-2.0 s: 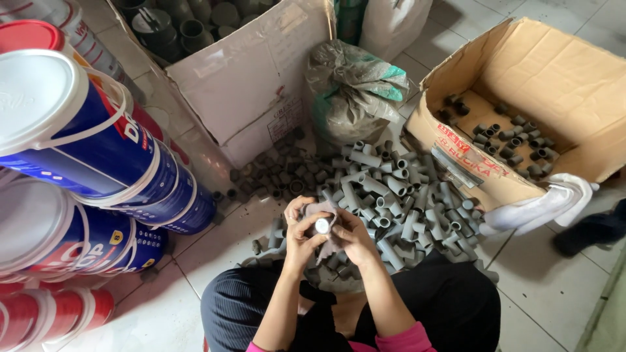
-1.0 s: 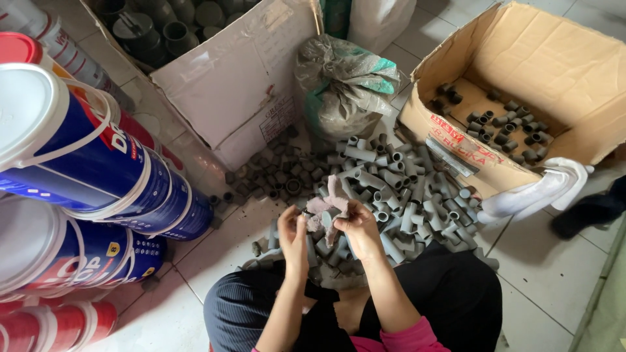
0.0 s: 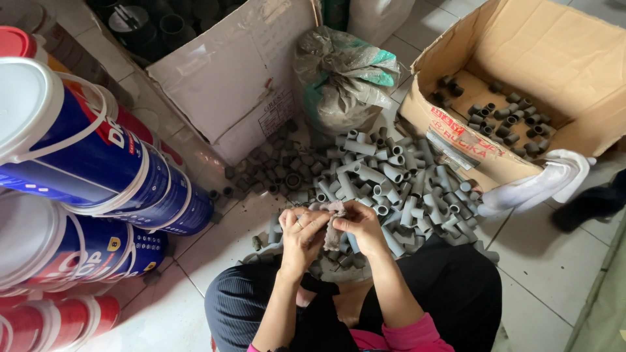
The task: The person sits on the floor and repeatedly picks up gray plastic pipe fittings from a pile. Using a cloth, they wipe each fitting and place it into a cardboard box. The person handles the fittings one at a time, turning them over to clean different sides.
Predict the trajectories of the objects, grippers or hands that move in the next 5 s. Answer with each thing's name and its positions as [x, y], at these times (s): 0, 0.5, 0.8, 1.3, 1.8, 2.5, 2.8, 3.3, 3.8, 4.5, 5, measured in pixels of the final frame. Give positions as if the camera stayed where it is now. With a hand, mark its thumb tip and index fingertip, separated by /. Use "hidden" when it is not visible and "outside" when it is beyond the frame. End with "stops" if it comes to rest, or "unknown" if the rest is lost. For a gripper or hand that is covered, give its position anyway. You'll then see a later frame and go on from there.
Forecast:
small pinkish rag: [332, 215] [328, 207] [328, 197] [330, 204] [336, 208] [335, 202] [340, 207] [356, 196] [346, 206] stops
gray plastic pipe fitting: [324, 219] [326, 222] [331, 219] [327, 227] [330, 224] [326, 219] [331, 221] [298, 227] [322, 224] [422, 165] [498, 120]
left hand: [328, 228]/[332, 215] [335, 232]/[330, 215] [339, 231]/[324, 216] [339, 232]/[333, 220] [339, 232]/[331, 219] [327, 230]/[316, 213] [333, 232]/[324, 213] [308, 230]/[299, 217] [318, 234]/[319, 208] [310, 229]/[304, 210] [311, 231]/[309, 214]
right hand: [329, 223]/[335, 210] [327, 226]/[339, 208] [338, 213]/[341, 203] [332, 223]/[337, 207] [331, 217]/[345, 210] [335, 243]/[336, 227] [334, 239]/[337, 234] [353, 215]/[355, 209] [316, 232]/[321, 213] [360, 205]/[366, 194] [476, 135]/[514, 118]

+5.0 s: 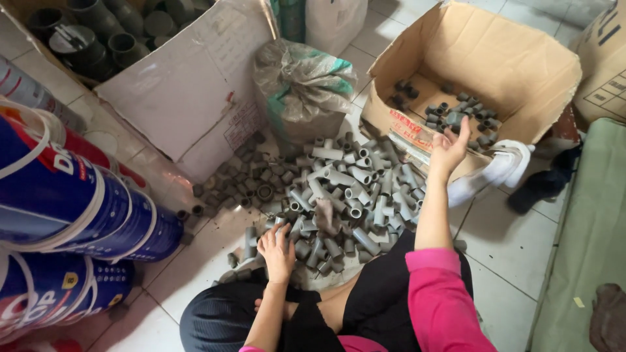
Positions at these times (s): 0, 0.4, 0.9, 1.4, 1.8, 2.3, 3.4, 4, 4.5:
small pinkish rag: [325, 215] [325, 215] [328, 226] [324, 232] [315, 248] [308, 246] [297, 256] [306, 259] [308, 259]
gray plastic pipe fitting: [117, 311] [117, 311] [117, 311] [117, 311] [117, 311] hidden [294, 233] [302, 234] [303, 230]
left hand: [292, 243]/[289, 226] [288, 242]/[284, 228] [287, 244]/[285, 231] [234, 231]/[226, 225] [145, 285]/[133, 297] [114, 300]/[107, 304] [292, 234]/[285, 228] [306, 237]/[301, 219] [310, 233]/[296, 225]
right hand: [437, 134]/[468, 117] [341, 213]/[340, 207] [328, 218]/[333, 213] [329, 220]/[333, 221] [317, 233]/[321, 232] [308, 240]/[313, 234] [286, 263]/[289, 246] [301, 243]/[302, 243] [312, 245]/[309, 243]

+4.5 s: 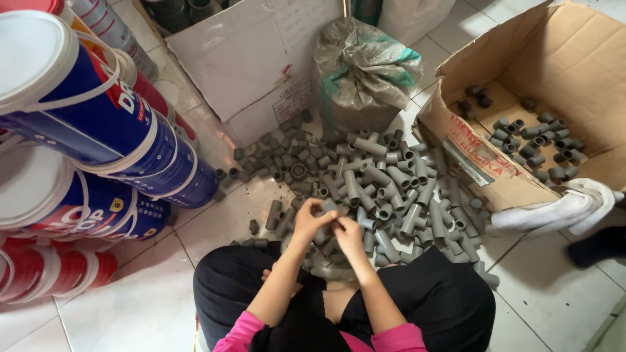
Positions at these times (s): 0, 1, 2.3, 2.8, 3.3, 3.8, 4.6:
small pinkish rag: [328, 238] [347, 218] [334, 220] [333, 209] [341, 217] stops
gray plastic pipe fitting: [330, 208] [308, 206] [328, 215] [330, 216] [329, 219] [329, 222] [331, 225]
left hand: [336, 213]/[324, 202] [316, 211]/[309, 199] [326, 219]/[323, 215] [330, 222]/[328, 222] [338, 230]/[334, 226] [338, 232]/[333, 230] [336, 233]/[332, 230]
right hand: [335, 226]/[333, 223] [352, 215]/[349, 200] [332, 219]/[339, 209] [334, 226]/[338, 211] [328, 223]/[344, 220] [332, 226]/[334, 214] [332, 231]/[336, 218]

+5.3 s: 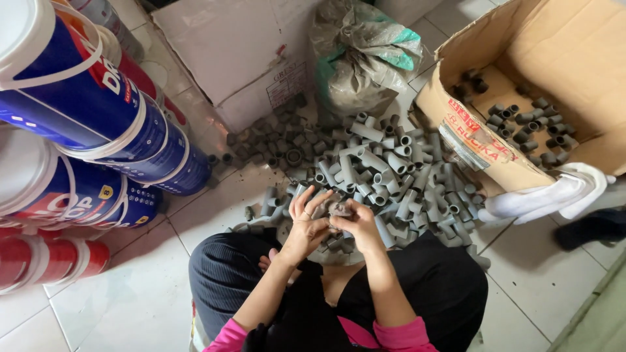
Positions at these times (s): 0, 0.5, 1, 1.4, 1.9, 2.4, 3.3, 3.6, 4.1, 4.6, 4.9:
small pinkish rag: [337, 209] [333, 206] [333, 204] [331, 198] [340, 234] [346, 211] [337, 192] [345, 197] stops
white cloth: [550, 196] [550, 196] [550, 196] [550, 196] [550, 196] [550, 196] [550, 196] [550, 196] [569, 198] [559, 206] [421, 231]
gray plastic pipe fitting: [330, 221] [321, 217] [322, 217] [330, 219] [329, 216] [325, 204] [330, 216] [329, 206] [328, 206] [337, 211] [361, 222]
left hand: [339, 231]/[337, 227] [333, 229]/[327, 225] [333, 230]/[325, 229] [331, 228]/[331, 224] [334, 223]/[337, 220] [317, 205]/[326, 193] [328, 208]/[333, 208] [326, 210]/[327, 201] [320, 209]/[323, 208] [334, 215]/[340, 205] [360, 228]/[370, 222]
right hand: [329, 222]/[340, 216] [317, 221]/[333, 215] [319, 224]/[334, 216] [333, 217]/[332, 207] [326, 206]/[322, 202] [368, 194]/[351, 186] [340, 206]/[331, 199] [367, 204]/[378, 178] [589, 211]/[618, 213] outside/[590, 166] [410, 196]/[420, 179]

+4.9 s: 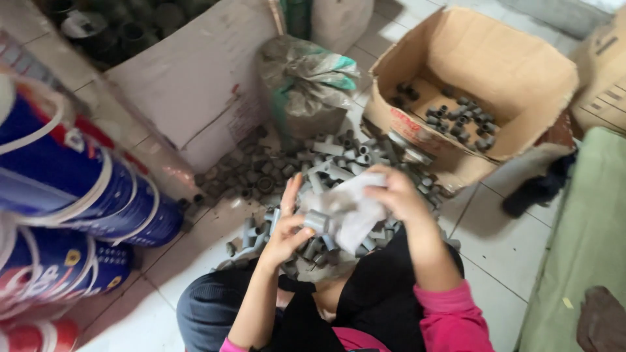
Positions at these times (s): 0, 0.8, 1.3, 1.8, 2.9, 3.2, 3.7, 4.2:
white cloth: [354, 208] [267, 231] [262, 229] [270, 235] [300, 244] [303, 244] [293, 242] [313, 225]
gray plastic pipe fitting: [317, 222] [263, 220] [243, 239] [239, 228] [301, 227] [305, 228] [275, 222] [299, 229]
left hand: [317, 227]/[325, 221] [255, 227]/[266, 221] [229, 240]/[243, 229] [234, 231]/[242, 230] [306, 232]/[303, 231] [314, 238]/[305, 232] [283, 230]/[275, 231] [299, 238]/[300, 236]
right hand: [359, 193]/[364, 177] [297, 241]/[292, 259] [297, 250]/[294, 235] [316, 240]/[311, 227] [317, 238]/[316, 238] [314, 231]/[318, 242] [313, 248]/[317, 249] [333, 229]/[338, 214]

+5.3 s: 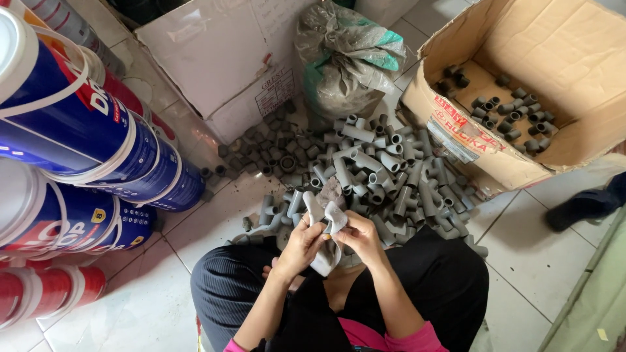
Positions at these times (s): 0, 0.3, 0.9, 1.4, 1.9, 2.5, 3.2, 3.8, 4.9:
right hand: [332, 235]/[333, 227] [331, 218]/[330, 226] [350, 230]/[340, 234] [338, 234]/[336, 213] [341, 234]/[336, 216] [338, 232]/[336, 217] [340, 227]/[334, 219] [343, 220]/[338, 209] [335, 234]/[336, 220]

